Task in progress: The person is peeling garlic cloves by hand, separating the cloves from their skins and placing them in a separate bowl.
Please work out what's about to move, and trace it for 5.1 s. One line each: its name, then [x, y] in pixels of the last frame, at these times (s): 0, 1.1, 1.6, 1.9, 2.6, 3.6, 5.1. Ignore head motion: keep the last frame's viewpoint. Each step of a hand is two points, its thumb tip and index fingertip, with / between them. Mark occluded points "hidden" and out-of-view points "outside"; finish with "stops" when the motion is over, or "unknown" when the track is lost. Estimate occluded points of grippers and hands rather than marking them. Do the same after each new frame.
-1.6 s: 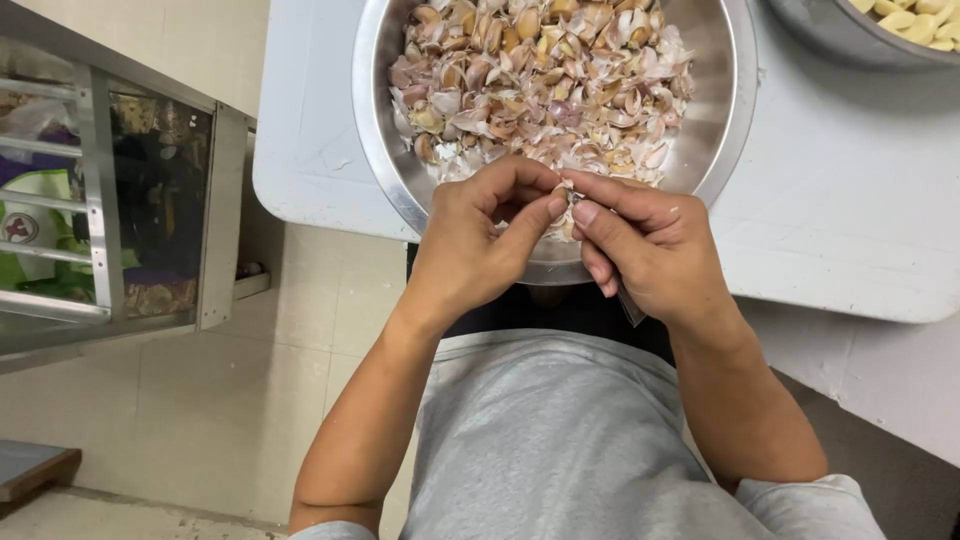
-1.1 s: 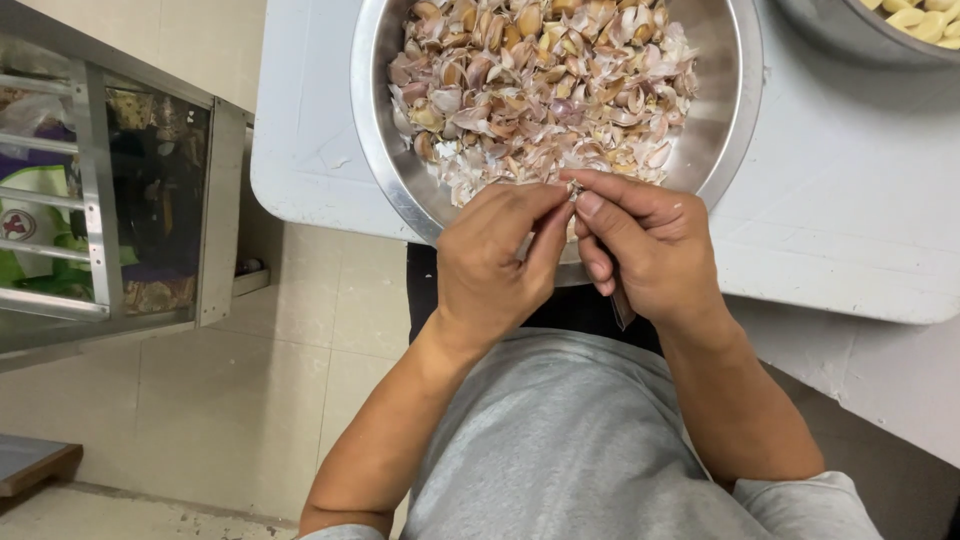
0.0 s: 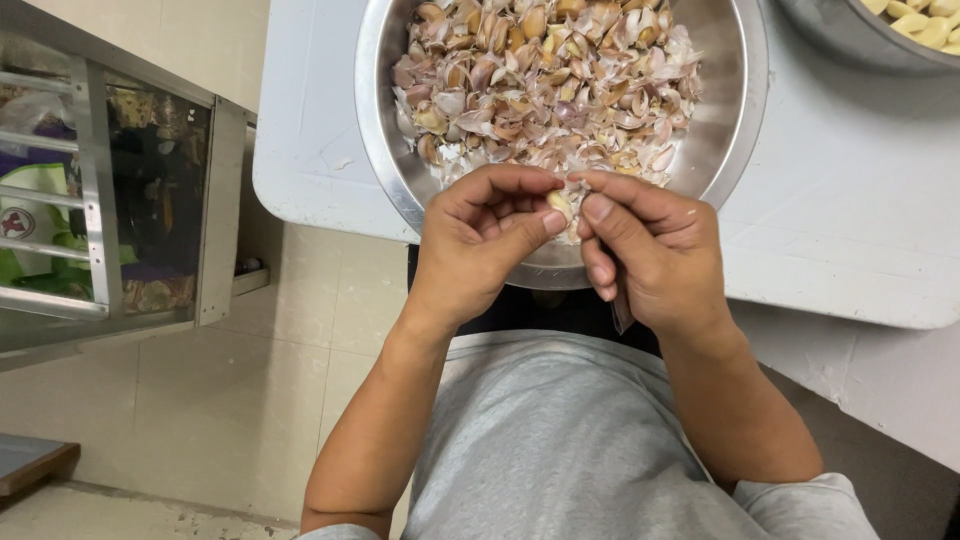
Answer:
garlic clove: [559, 202] [562, 191] [563, 191] [568, 192] [543, 185] [567, 202] [563, 197]
left hand: [562, 218]/[552, 176] [553, 204]/[559, 180] [560, 198]/[552, 183] [564, 201]/[556, 190] [542, 193]/[537, 157] [570, 216]/[554, 195] [550, 199]/[555, 185]
right hand: [592, 200]/[580, 172] [593, 202]/[581, 164] [582, 210]/[572, 172] [586, 208]/[576, 176] [613, 196]/[596, 167] [592, 216]/[578, 185] [584, 222]/[574, 176]

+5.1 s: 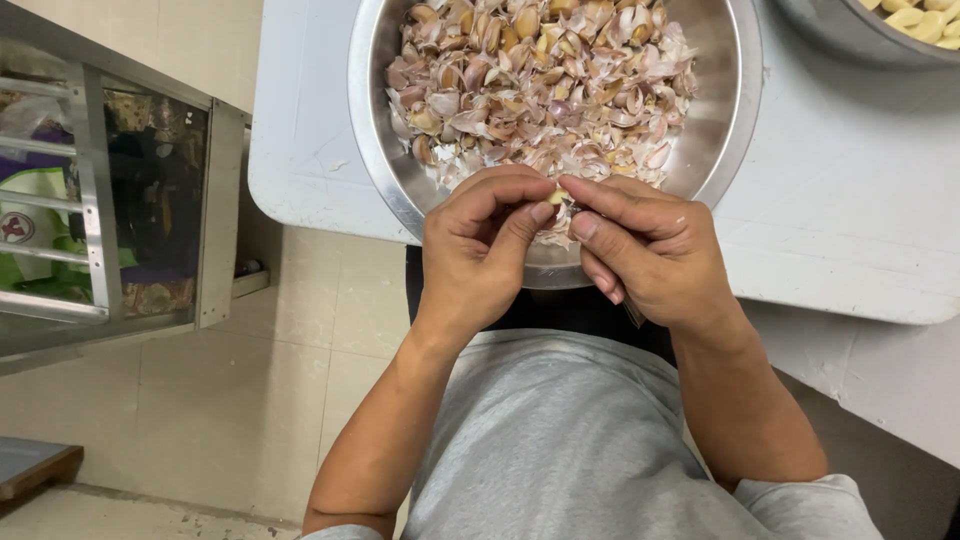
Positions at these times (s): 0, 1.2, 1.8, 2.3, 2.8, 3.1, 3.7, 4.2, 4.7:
small metal knife: [630, 305] [658, 285] hidden hidden [643, 299] [639, 301] [632, 305] hidden hidden
garlic clove: [558, 197] [536, 188] [550, 193] [551, 194] [556, 198] [551, 197] [551, 204] [551, 161] hidden
left hand: [546, 199]/[550, 185] [544, 209]/[536, 160] [548, 207]/[546, 172] [550, 208]/[541, 178] [550, 209]/[548, 181] [543, 205]/[543, 182] [543, 208]/[545, 185] [547, 164]/[547, 129] outside
right hand: [580, 222]/[570, 175] [627, 181]/[617, 152] [586, 231]/[574, 187] [581, 229]/[569, 191] [595, 220]/[583, 178] [578, 231]/[567, 192] [578, 229]/[562, 202] [617, 211]/[605, 171] [639, 212]/[626, 188]

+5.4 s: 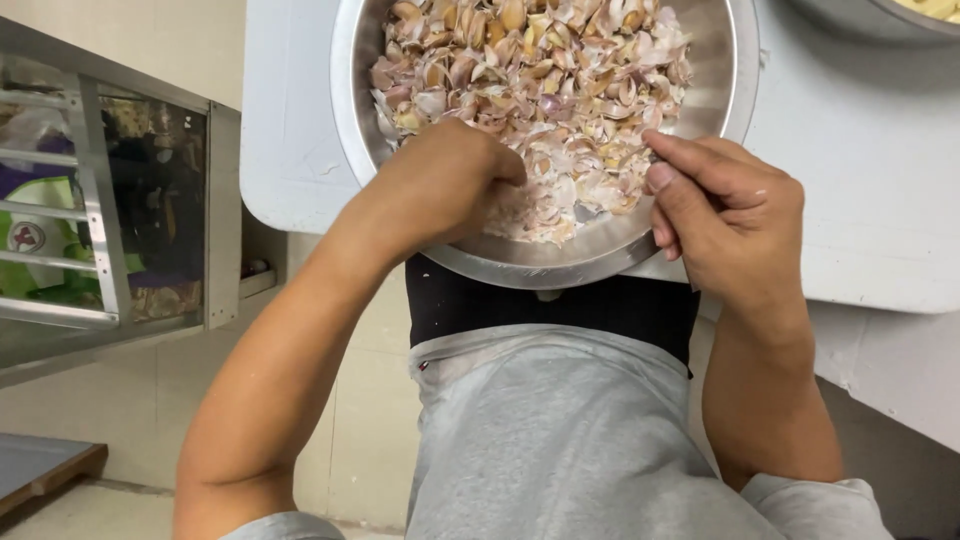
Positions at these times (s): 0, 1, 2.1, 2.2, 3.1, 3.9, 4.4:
small metal knife: hidden [694, 278] hidden hidden [616, 277] [593, 275] [599, 281]
left hand: [495, 184]/[518, 190] [488, 175]/[515, 172] [540, 181]/[544, 156] [547, 182]/[553, 161] [529, 174]/[532, 154] [538, 178]/[533, 155] [528, 165]/[530, 144]
right hand: [653, 168]/[645, 137] [659, 170]/[650, 139] [568, 201]/[548, 162] [569, 200]/[549, 159] [556, 197]/[540, 152] [552, 185]/[541, 152] [567, 173]/[554, 145]

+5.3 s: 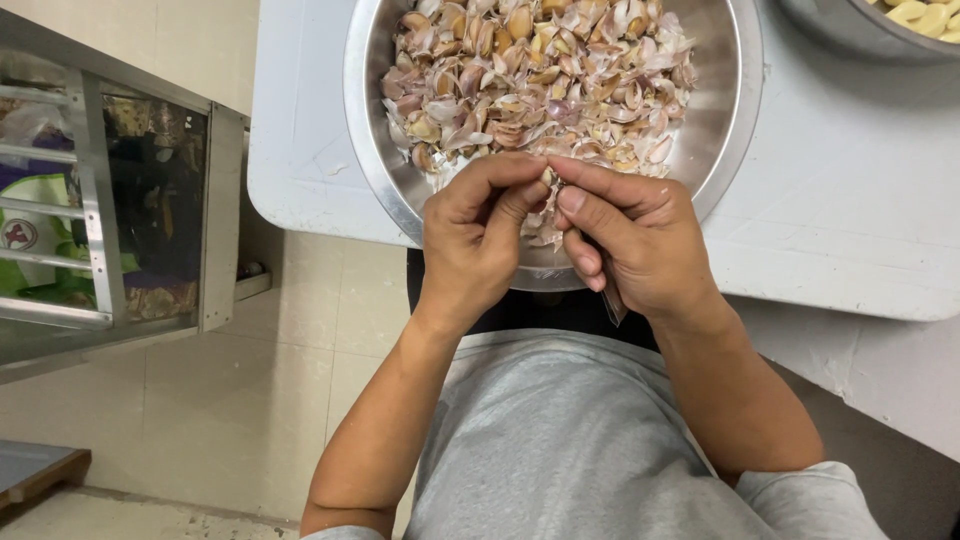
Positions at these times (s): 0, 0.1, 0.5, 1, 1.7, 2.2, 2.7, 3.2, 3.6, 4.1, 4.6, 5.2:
small metal knife: [610, 293] [610, 292] [598, 284] [622, 284] [597, 293] [610, 291] [591, 289] [611, 272] [602, 284] [603, 286] [616, 291] [633, 272]
left hand: [533, 178]/[538, 163] [536, 181]/[541, 168] [552, 190]/[535, 156] [533, 179]/[531, 152] [541, 187]/[533, 165] [539, 185]/[535, 157] [536, 186]/[525, 163] [539, 183]/[530, 159] [530, 182]/[523, 161] [531, 181]/[525, 163] [533, 188]/[536, 167] [547, 206]/[527, 152]
right hand: [568, 195]/[556, 157] [568, 194]/[558, 158] [565, 193]/[555, 161] [585, 188]/[583, 139] [563, 207]/[548, 170] [575, 198]/[570, 150] [559, 205]/[545, 164] [596, 170]/[584, 134] [570, 195]/[558, 157] [568, 203]/[561, 160] [583, 201]/[569, 169] [616, 170]/[604, 139]

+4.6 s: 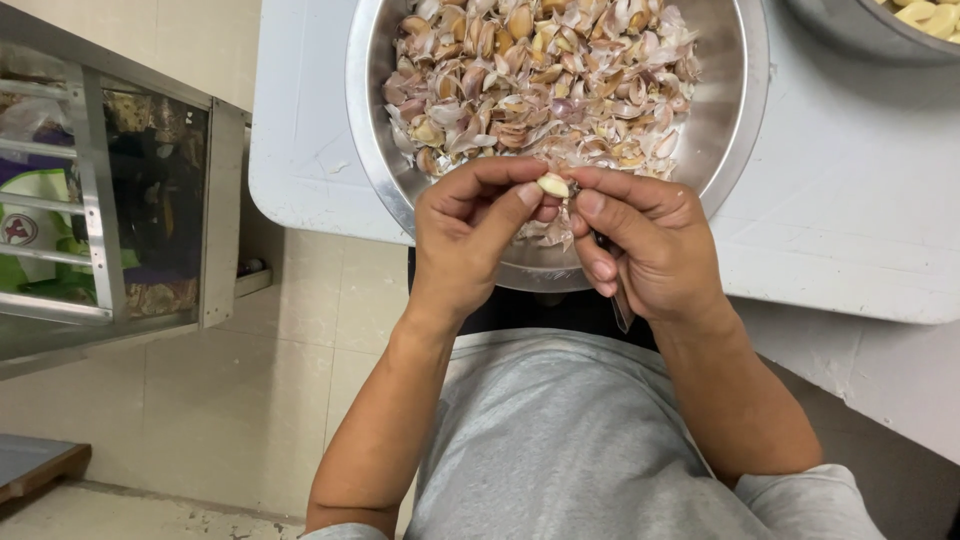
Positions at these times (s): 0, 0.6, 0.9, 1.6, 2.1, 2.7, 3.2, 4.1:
small metal knife: [619, 293] [637, 273] [627, 296] [614, 291] [637, 278] [636, 278] [634, 279] [626, 295]
left hand: [537, 189]/[540, 167] [551, 207]/[532, 152] [544, 190]/[530, 168] [550, 193]/[547, 171] [556, 208]/[546, 158] [556, 202]/[543, 154] [569, 213]/[549, 158] [559, 203]/[540, 180]
right hand: [588, 202]/[574, 169] [621, 170]/[609, 139] [583, 212]/[574, 168] [584, 207]/[569, 174] [623, 182]/[611, 145] [576, 218]/[562, 173] [607, 184]/[592, 149] [581, 217]/[565, 174]

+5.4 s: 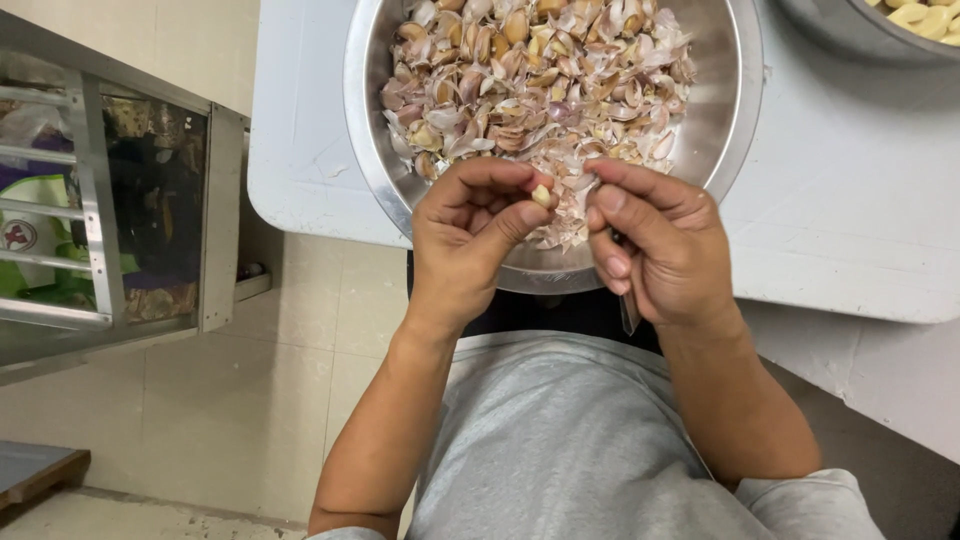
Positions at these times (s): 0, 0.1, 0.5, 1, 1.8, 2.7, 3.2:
small metal knife: [627, 294] [632, 289] [621, 288] [649, 289] [693, 291] [725, 279] [724, 272]
garlic clove: [540, 195] [537, 191] [544, 188] [568, 184] hidden hidden hidden
left hand: [541, 206]/[524, 172] [534, 201]/[526, 166] [536, 192]/[541, 163] [556, 193]/[553, 168] [682, 30]/[682, 27] [639, 119]/[653, 113] [532, 205]/[586, 165]
right hand: [606, 198]/[594, 165] [606, 198]/[597, 166] [587, 194]/[575, 159] [591, 217]/[584, 173] [665, 198]/[657, 163] [717, 187]/[714, 153] [722, 173]/[723, 138]

